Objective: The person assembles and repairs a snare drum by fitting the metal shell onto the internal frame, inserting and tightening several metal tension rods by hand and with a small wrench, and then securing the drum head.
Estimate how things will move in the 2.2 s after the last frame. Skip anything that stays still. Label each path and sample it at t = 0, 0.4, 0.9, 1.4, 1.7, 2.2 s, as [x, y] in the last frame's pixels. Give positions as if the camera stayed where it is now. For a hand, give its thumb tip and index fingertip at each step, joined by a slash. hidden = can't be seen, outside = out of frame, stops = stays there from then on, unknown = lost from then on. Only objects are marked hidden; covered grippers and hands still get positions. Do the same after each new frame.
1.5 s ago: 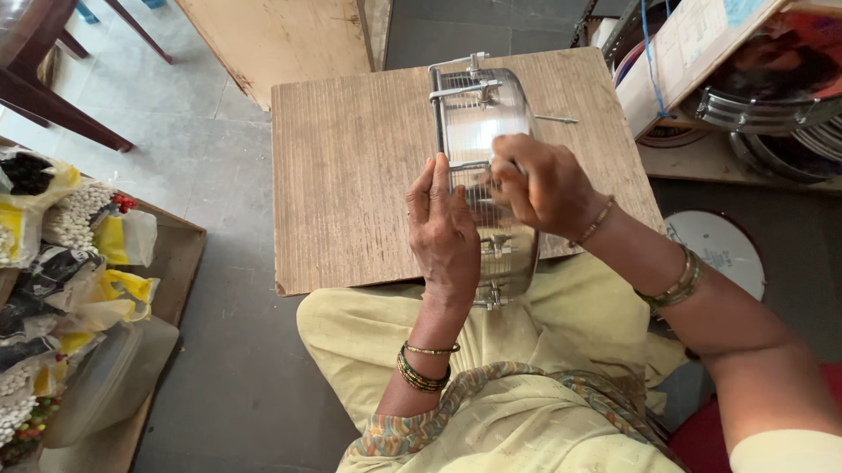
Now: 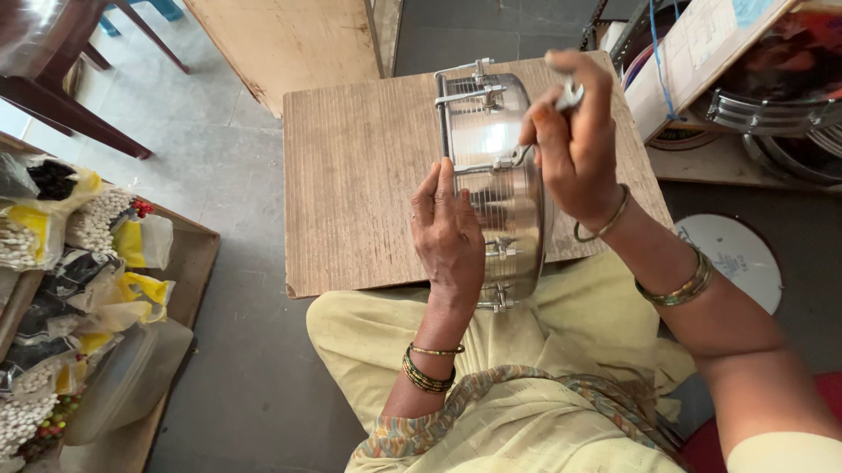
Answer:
small metal wrench: [541, 129] [517, 110] [522, 113] [544, 151] [528, 160] [530, 155]
right hand: [538, 105]/[545, 65] [510, 69]/[508, 39] [516, 78]/[521, 47] [529, 160]/[529, 143] [517, 174]/[517, 151] [520, 161]/[524, 148]

